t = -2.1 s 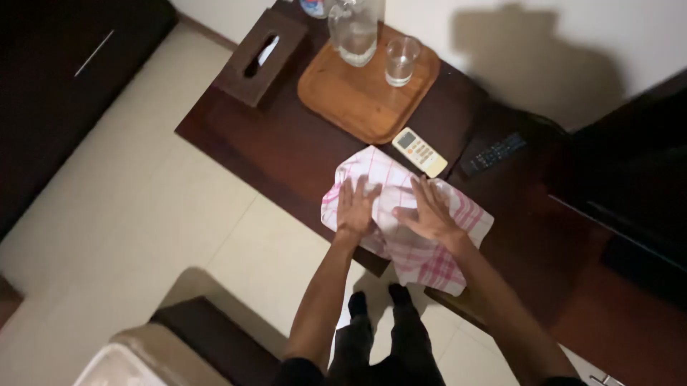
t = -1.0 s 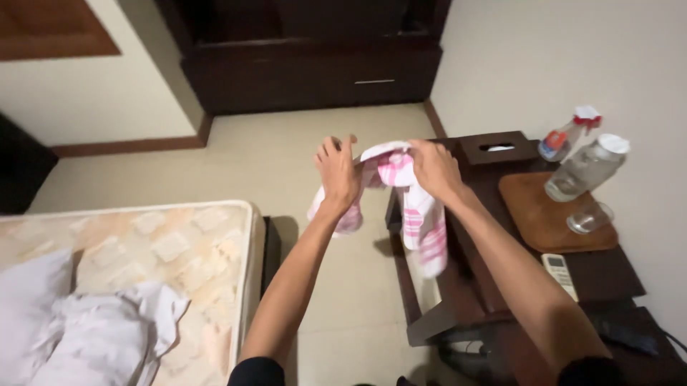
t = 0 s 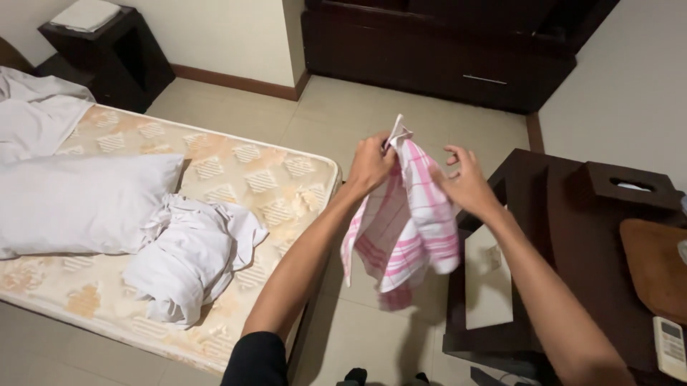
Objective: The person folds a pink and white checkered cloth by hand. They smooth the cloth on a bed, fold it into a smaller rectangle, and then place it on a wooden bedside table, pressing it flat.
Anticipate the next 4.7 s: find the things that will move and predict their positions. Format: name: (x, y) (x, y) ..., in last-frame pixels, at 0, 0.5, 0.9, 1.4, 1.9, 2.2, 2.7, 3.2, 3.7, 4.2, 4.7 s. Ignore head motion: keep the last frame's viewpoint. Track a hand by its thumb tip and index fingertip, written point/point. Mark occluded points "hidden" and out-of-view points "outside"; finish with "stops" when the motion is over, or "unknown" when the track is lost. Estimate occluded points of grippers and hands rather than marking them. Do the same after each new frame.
pink and white checkered cloth: (403, 220) (402, 195) (411, 196) (436, 218) (422, 230) (423, 228) (413, 226) (404, 222) (425, 219) (429, 217) (433, 234)
left hand: (393, 147)/(396, 137) (403, 150)/(395, 155) (361, 145)/(366, 137) (415, 187)/(428, 170) (445, 195)/(442, 168) (449, 193)/(463, 167) (433, 160)/(425, 161) (434, 181)/(439, 170) (365, 166)/(370, 165) (419, 177)/(427, 170) (427, 203)/(435, 200)
right hand: (428, 170)/(448, 148) (457, 158)/(450, 148) (494, 164)/(485, 153) (480, 159)/(474, 156) (463, 160)/(465, 148) (451, 174)/(463, 152) (442, 211)/(453, 196) (460, 194)/(453, 184) (521, 191)/(504, 188) (484, 204)/(460, 196) (461, 210)/(437, 203)

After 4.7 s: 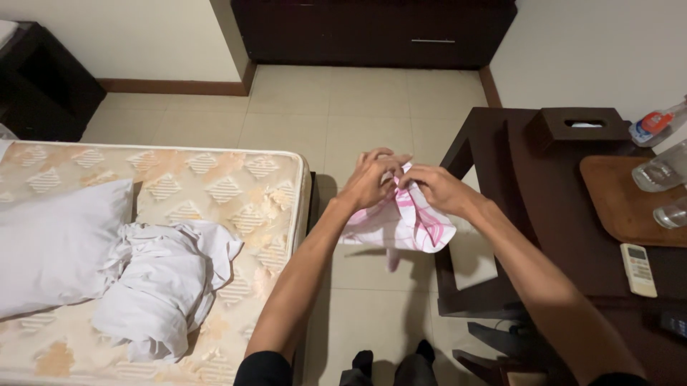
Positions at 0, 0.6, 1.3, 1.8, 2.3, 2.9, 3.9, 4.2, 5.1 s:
pink and white checkered cloth: (403, 217) (405, 219) (390, 210) (384, 214) (406, 213) (411, 233) (411, 222) (412, 220) (419, 230)
left hand: (391, 185)/(399, 181) (393, 181)/(393, 173) (364, 188)/(367, 180) (381, 193)/(389, 175) (386, 214)/(388, 206) (394, 209)/(394, 207) (407, 201)/(405, 189) (406, 201)/(404, 190) (405, 215)/(391, 206)
right hand: (426, 187)/(400, 185) (400, 189)/(403, 173) (446, 165)/(435, 161) (404, 164)/(402, 162) (437, 171)/(418, 161) (427, 201)/(411, 197) (436, 191)/(417, 180) (438, 191)/(425, 178) (449, 209)/(410, 202)

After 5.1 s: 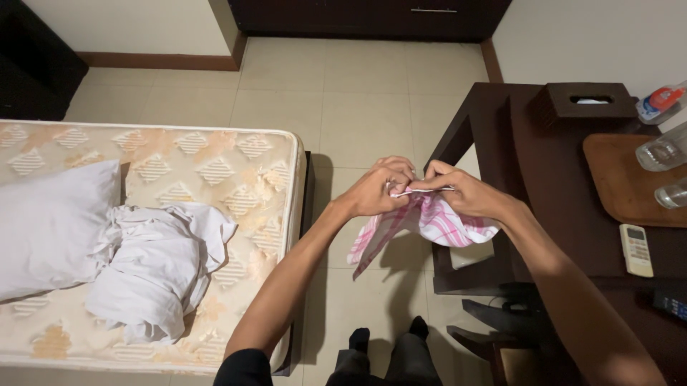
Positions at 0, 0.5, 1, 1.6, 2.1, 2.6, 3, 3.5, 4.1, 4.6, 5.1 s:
pink and white checkered cloth: (419, 218) (417, 212) (410, 216) (400, 208) (395, 194) (380, 212) (389, 220) (376, 203) (371, 187) (361, 190) (373, 186)
left hand: (404, 202)/(390, 193) (390, 191)/(389, 180) (403, 171)/(394, 168) (388, 160)/(387, 155) (383, 157)/(383, 150) (396, 163)/(401, 158) (395, 171)/(401, 162) (354, 158)/(356, 152) (306, 142)/(307, 133) (296, 152)/(310, 134) (307, 151)/(304, 148)
right hand: (450, 195)/(409, 188) (454, 189)/(422, 178) (417, 182)/(415, 163) (424, 169)/(426, 165) (428, 169)/(427, 163) (412, 164)/(412, 155) (398, 171)/(395, 137) (424, 190)/(429, 178) (443, 166)/(448, 151) (452, 174)/(452, 168) (444, 138)/(452, 137)

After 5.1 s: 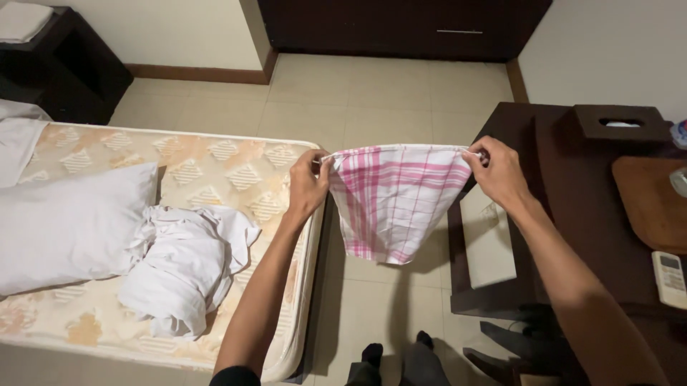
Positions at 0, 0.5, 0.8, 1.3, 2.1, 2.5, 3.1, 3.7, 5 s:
pink and white checkered cloth: (392, 196) (384, 168) (386, 145) (378, 102) (365, 99) (371, 83) (378, 90) (369, 95) (386, 97)
left hand: (330, 160)/(328, 157) (363, 139)/(359, 136) (381, 113)/(377, 113) (383, 89)/(374, 74) (358, 65)/(353, 50) (362, 72)/(359, 66) (373, 66)/(375, 60) (373, 78)/(373, 73) (372, 84)/(365, 84)
right hand: (464, 153)/(472, 152) (411, 137)/(413, 129) (388, 115)/(387, 108) (386, 85)/(380, 73) (389, 60)/(384, 54) (392, 43)/(386, 37) (392, 39)/(380, 36) (387, 64)/(378, 59) (421, 62)/(411, 62)

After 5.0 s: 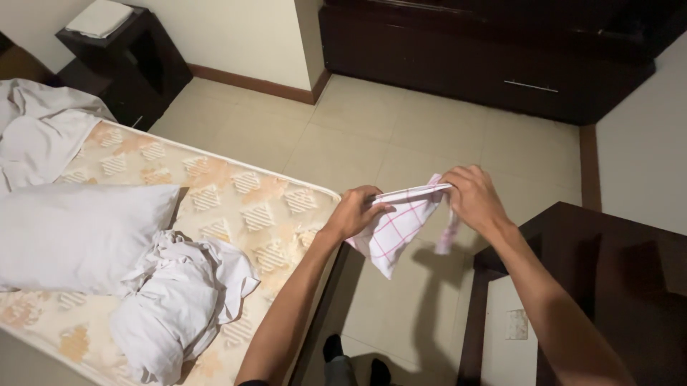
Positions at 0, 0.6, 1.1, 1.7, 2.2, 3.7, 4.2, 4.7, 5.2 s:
pink and white checkered cloth: (403, 220) (389, 222) (387, 220) (402, 214) (404, 217) (385, 219) (375, 226) (384, 225) (373, 228)
left hand: (389, 206)/(382, 200) (381, 210)/(382, 196) (374, 211)/(377, 199) (355, 208)/(366, 199) (350, 204)/(357, 192) (372, 187)/(366, 164) (377, 196)/(372, 185) (366, 187)/(372, 175) (383, 173)/(384, 172)
right hand: (452, 187)/(441, 184) (427, 192)/(422, 185) (435, 195)/(431, 189) (447, 202)/(438, 196) (458, 202)/(447, 190) (397, 196)/(400, 186) (408, 196)/(401, 193) (417, 197)/(404, 194) (416, 206)/(394, 199)

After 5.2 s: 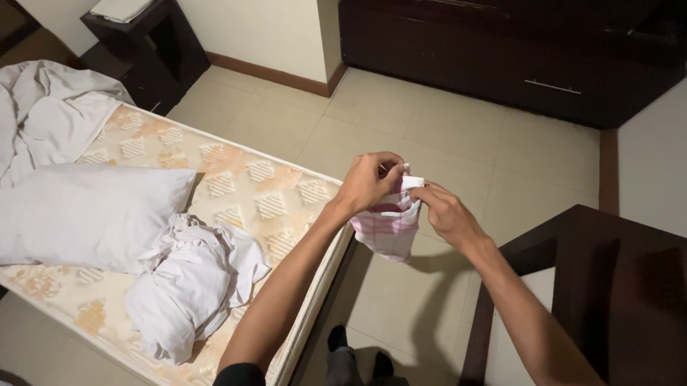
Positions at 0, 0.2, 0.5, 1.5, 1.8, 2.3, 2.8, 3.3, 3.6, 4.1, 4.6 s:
pink and white checkered cloth: (389, 222) (387, 222) (393, 221) (388, 226) (390, 225) (389, 228) (394, 226) (404, 201) (404, 205) (392, 216) (408, 209)
left hand: (402, 167)/(402, 166) (406, 165)/(406, 163) (411, 176)/(410, 168) (404, 171)/(404, 173) (402, 177)/(403, 178) (406, 182)/(405, 182) (392, 174)/(395, 159) (356, 172)/(352, 175) (360, 172)/(354, 170) (353, 172)/(349, 170) (358, 182)/(353, 181)
right hand: (433, 203)/(412, 194) (432, 197)/(416, 190) (428, 188)/(416, 184) (426, 192)/(417, 189) (426, 191)/(417, 189) (421, 190)/(414, 186) (433, 182)/(431, 180) (485, 173)/(485, 161) (483, 178)/(486, 178) (461, 192)/(468, 195) (490, 176)/(483, 175)

